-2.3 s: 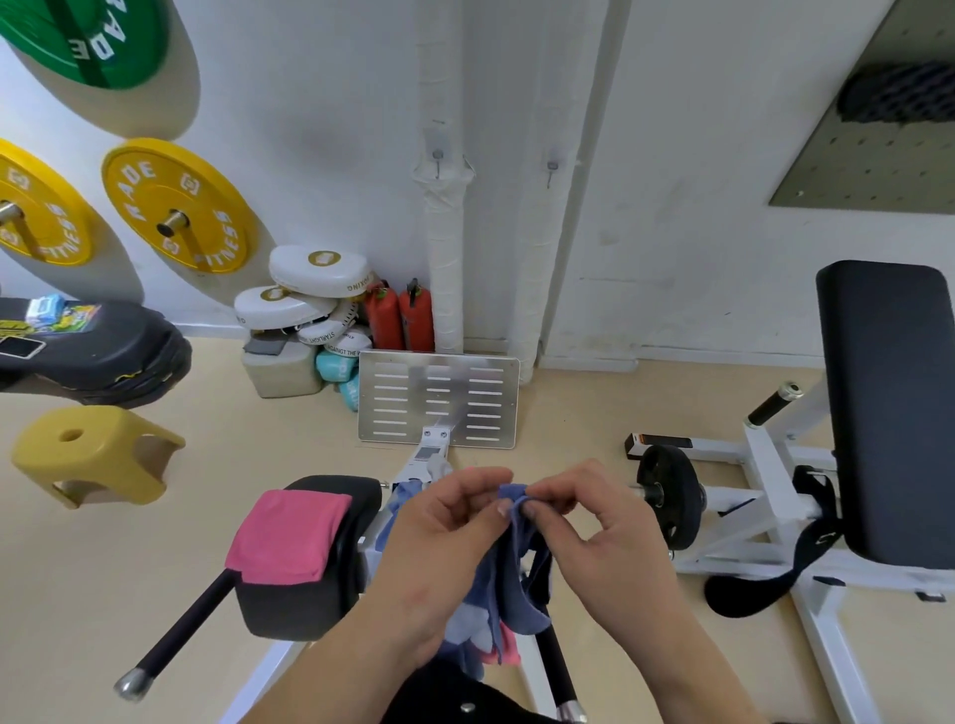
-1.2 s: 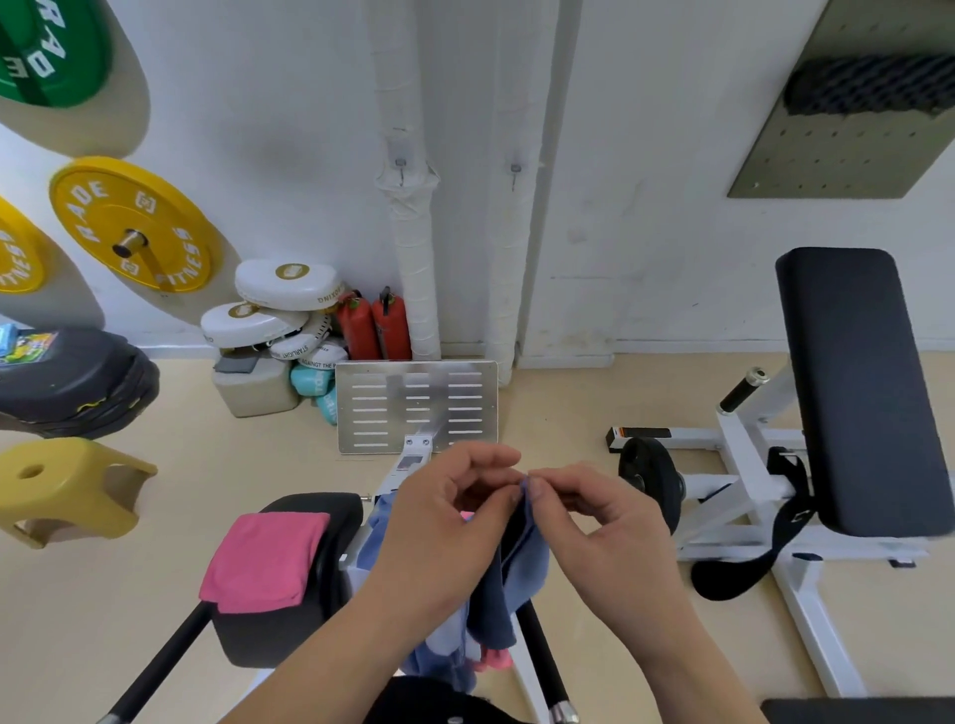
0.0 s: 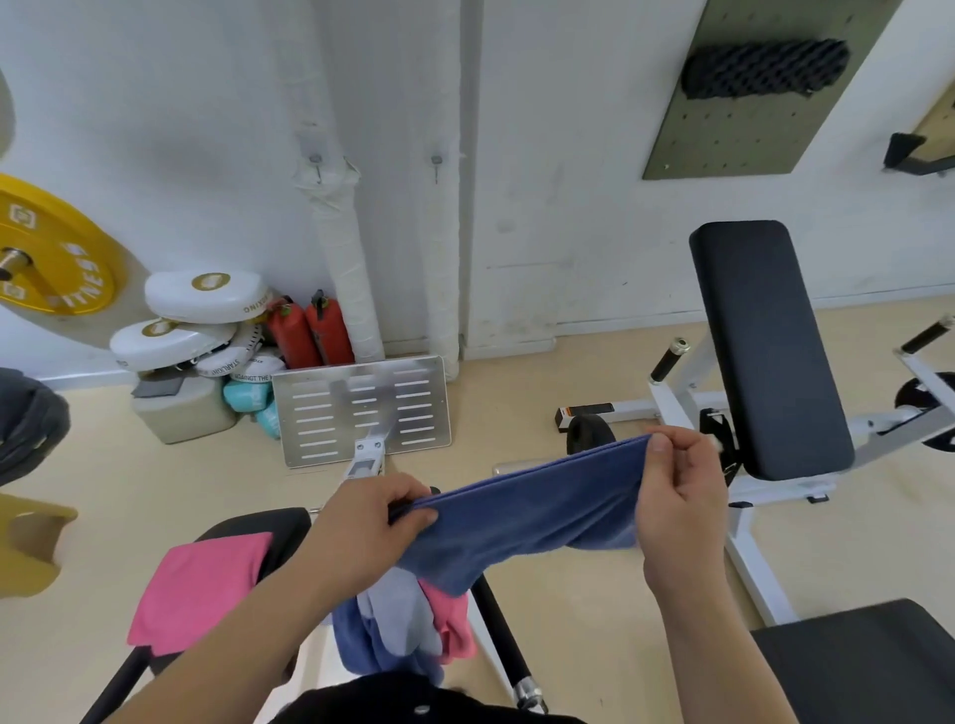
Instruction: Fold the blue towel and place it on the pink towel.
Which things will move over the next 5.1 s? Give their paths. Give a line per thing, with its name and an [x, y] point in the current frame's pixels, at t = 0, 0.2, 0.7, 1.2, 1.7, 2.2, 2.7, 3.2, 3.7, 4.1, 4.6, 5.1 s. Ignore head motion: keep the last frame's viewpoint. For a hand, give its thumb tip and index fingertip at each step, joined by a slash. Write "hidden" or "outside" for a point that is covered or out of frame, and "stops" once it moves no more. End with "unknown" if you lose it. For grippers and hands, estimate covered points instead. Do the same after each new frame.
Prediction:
blue towel: [530, 511] [519, 515] [472, 528] [341, 459] [234, 513] [85, 507] outside [66, 535] [98, 540] [63, 550] [131, 567] [167, 608]
left hand: [428, 513]/[436, 519] [421, 499]/[385, 516] [349, 534]/[343, 531] [180, 441]/[193, 460] [199, 465]/[231, 454] [88, 490]/[92, 477] outside outside [8, 580]/[35, 528] outside [39, 562]/[60, 518] [101, 620]/[115, 600]
right hand: [663, 440]/[650, 436] [663, 451]/[650, 451] [607, 431]/[595, 437] [487, 376]/[475, 385] [219, 464]/[202, 474] [70, 468]/[45, 486] [51, 464]/[31, 503] [98, 466]/[98, 486] [99, 563]/[114, 488] [94, 529]/[103, 513] [140, 516]/[180, 516] [190, 602]/[196, 559]

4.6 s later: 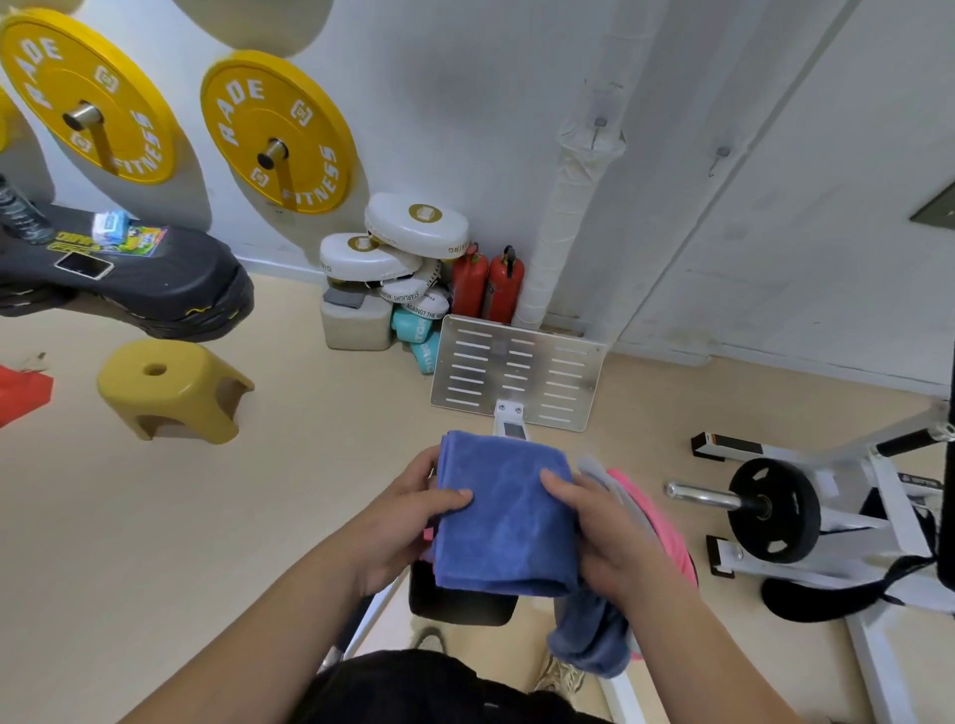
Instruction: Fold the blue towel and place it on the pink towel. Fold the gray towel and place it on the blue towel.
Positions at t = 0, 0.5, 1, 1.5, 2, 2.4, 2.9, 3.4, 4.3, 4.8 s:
blue towel: [504, 514] [477, 541] [474, 515] [484, 517] [484, 519] stops
gray towel: [615, 490] [615, 490] [615, 490] [615, 490] [615, 490] [615, 490] [683, 557] [743, 572] [677, 566] [817, 622]
left hand: [472, 495]/[472, 455] [440, 541]/[443, 523] [444, 540]/[444, 501] [452, 546]/[470, 493] [457, 547]/[472, 490] [600, 557]/[601, 568] [634, 544]/[630, 551] [658, 534]/[671, 546] [711, 596]/[712, 598] [709, 548]/[722, 540]
right hand: [533, 475]/[529, 476] [508, 550]/[508, 510] [505, 542]/[513, 479] [494, 554]/[507, 489] [494, 553]/[508, 486] [636, 567]/[643, 542] [734, 587]/[721, 576] [710, 565]/[688, 552] [674, 553]/[667, 567] [807, 537]/[764, 551]

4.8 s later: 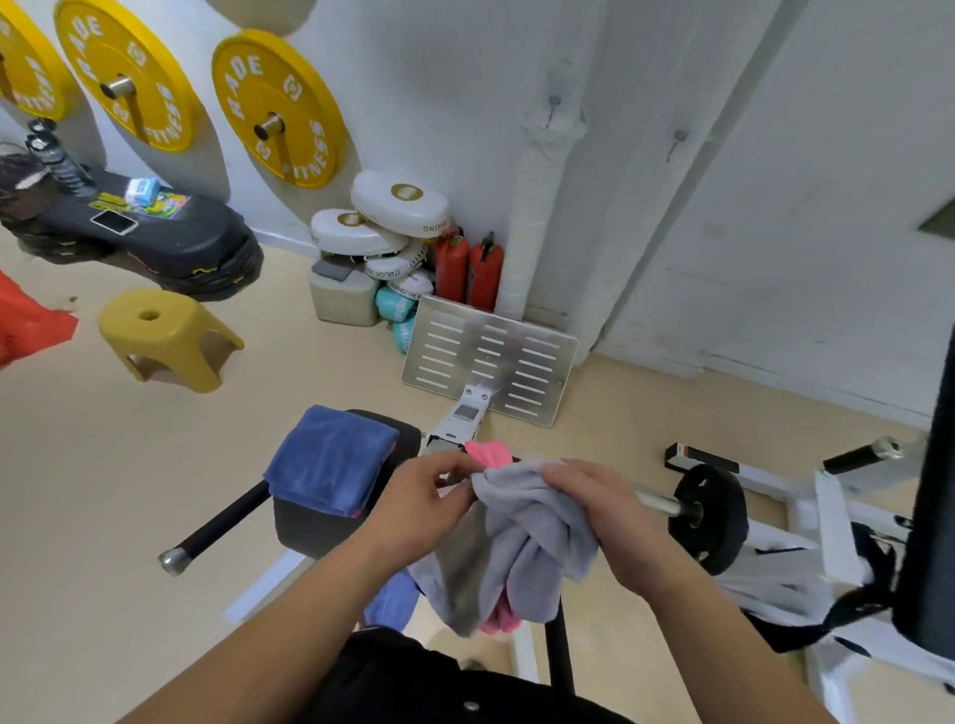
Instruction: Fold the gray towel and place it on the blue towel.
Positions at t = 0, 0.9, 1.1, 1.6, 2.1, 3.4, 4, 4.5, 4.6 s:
gray towel: [507, 537] [568, 584] [569, 559] [571, 543] [603, 630] [595, 615] [597, 609] [591, 616] [589, 625]
left hand: [474, 478]/[489, 473] [523, 552]/[467, 546] [443, 564]/[411, 550] [545, 493]/[558, 489] [584, 522]/[632, 491] [598, 547]/[618, 527] [588, 535]/[601, 525] [589, 540]/[607, 518] [590, 548]/[610, 518]
right hand: [547, 468]/[523, 486] [721, 466]/[702, 472] [763, 461]/[747, 475] [636, 464]/[633, 482] [598, 520]/[605, 534] [618, 539]/[592, 526] [601, 544]/[602, 537] [595, 552]/[589, 535] [601, 558]/[587, 528]

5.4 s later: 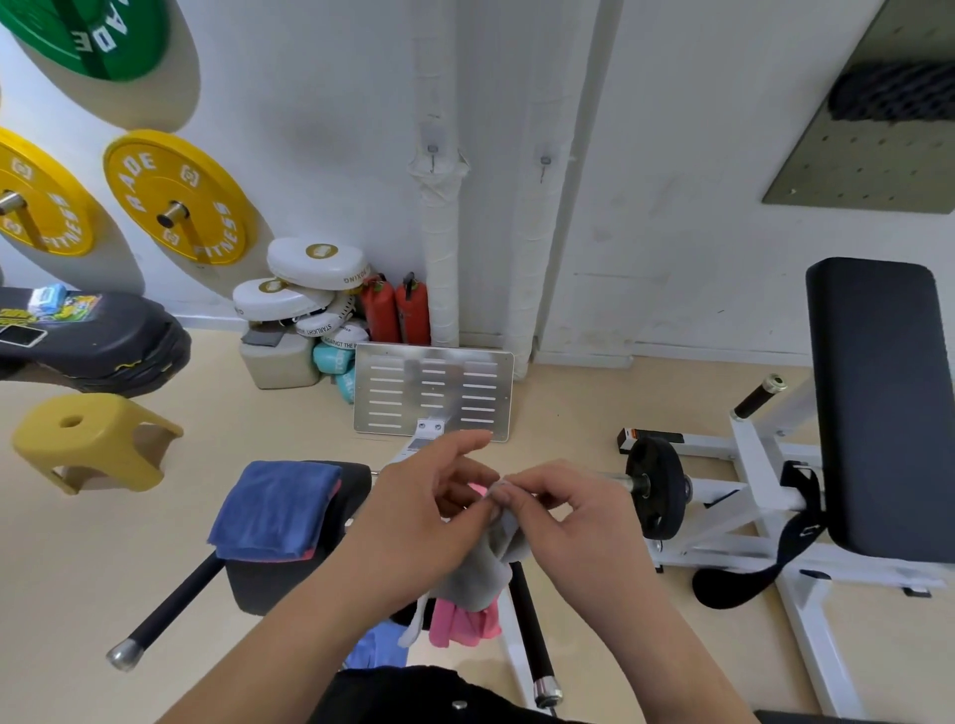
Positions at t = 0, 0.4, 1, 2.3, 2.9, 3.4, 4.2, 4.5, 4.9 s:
gray towel: [485, 564] [529, 532] [559, 513] [545, 518] [526, 513] [533, 535] [508, 489] [498, 522] [499, 562]
left hand: [490, 499]/[498, 434] [454, 547]/[462, 550] [428, 513]/[442, 513] [447, 460]/[460, 465] [505, 466]/[504, 467] [510, 494]/[531, 471] [470, 410]/[479, 407] [434, 431]/[444, 408] [463, 526]/[451, 481]
right hand: [504, 493]/[494, 495] [636, 412]/[638, 419] [699, 434]/[696, 441] [676, 459]/[660, 474] [557, 461]/[562, 468] [532, 492]/[530, 494] [547, 488]/[531, 473] [553, 475]/[529, 496] [555, 531]/[571, 477]

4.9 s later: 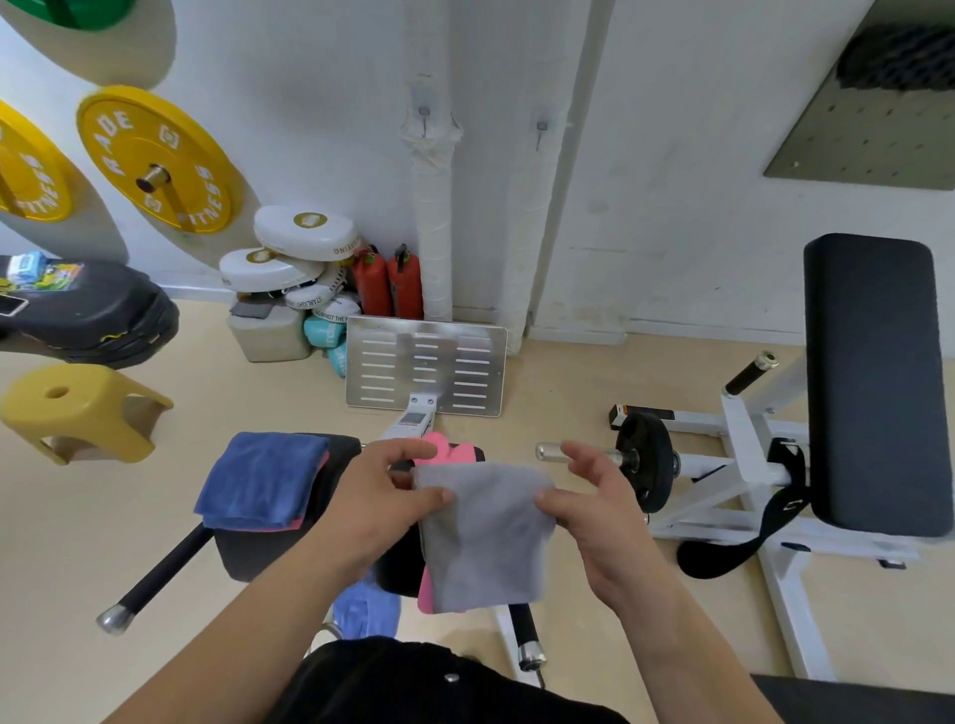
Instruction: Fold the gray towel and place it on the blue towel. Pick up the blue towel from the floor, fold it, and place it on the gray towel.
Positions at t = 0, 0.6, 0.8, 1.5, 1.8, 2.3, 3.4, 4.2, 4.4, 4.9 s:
gray towel: [483, 533] [467, 499] [451, 483] [336, 454] [241, 449] [219, 450] [263, 467] stops
left hand: [448, 497]/[437, 452] [419, 475]/[429, 466] [402, 462]/[402, 459] [283, 415]/[293, 407] [210, 409]/[225, 409] [173, 437]/[198, 432] [207, 468]/[217, 450] [206, 541]/[218, 535] [257, 657]/[266, 666] [343, 691]/[342, 695]
right hand: [540, 502]/[558, 450] [511, 500]/[480, 465] [502, 450]/[483, 430] [347, 433]/[361, 455] [184, 479]/[214, 413] [211, 417]/[198, 416] [243, 513]/[251, 491] [293, 560]/[296, 568] [330, 629]/[332, 645] [376, 665]/[378, 680]

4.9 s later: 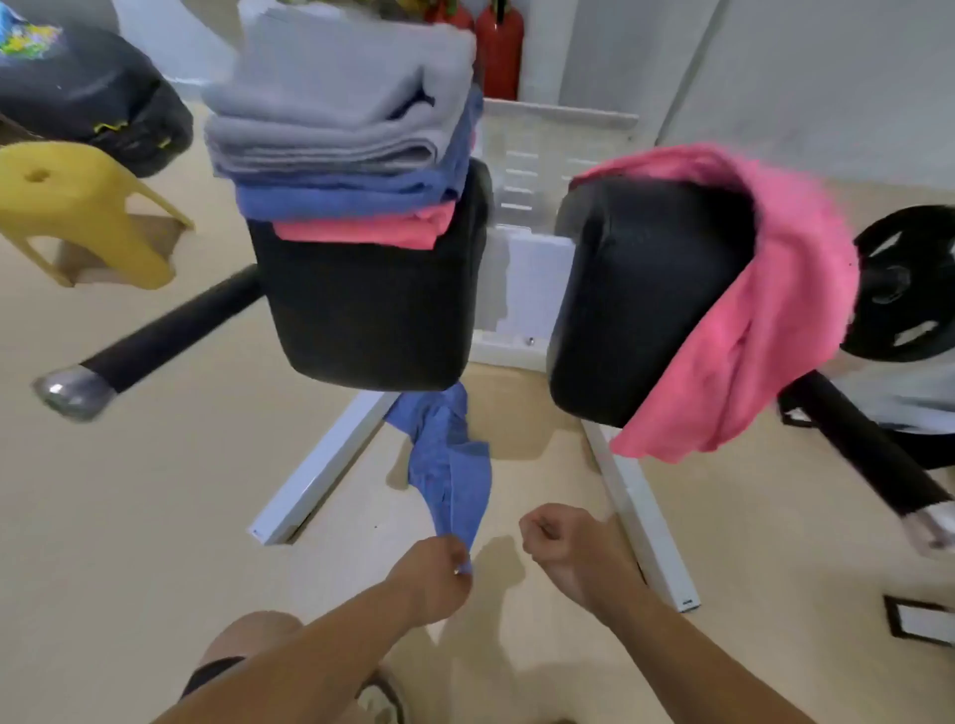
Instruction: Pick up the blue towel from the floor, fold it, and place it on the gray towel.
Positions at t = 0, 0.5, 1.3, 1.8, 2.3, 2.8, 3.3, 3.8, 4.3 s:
blue towel: [445, 463] [444, 460] [521, 487] hidden hidden hidden hidden hidden hidden
left hand: [464, 563]/[466, 570] [472, 564]/[469, 550] [518, 505]/[528, 498] unknown
right hand: [528, 532]/[532, 552] [513, 536]/[509, 548] [533, 521]/[514, 491] unknown

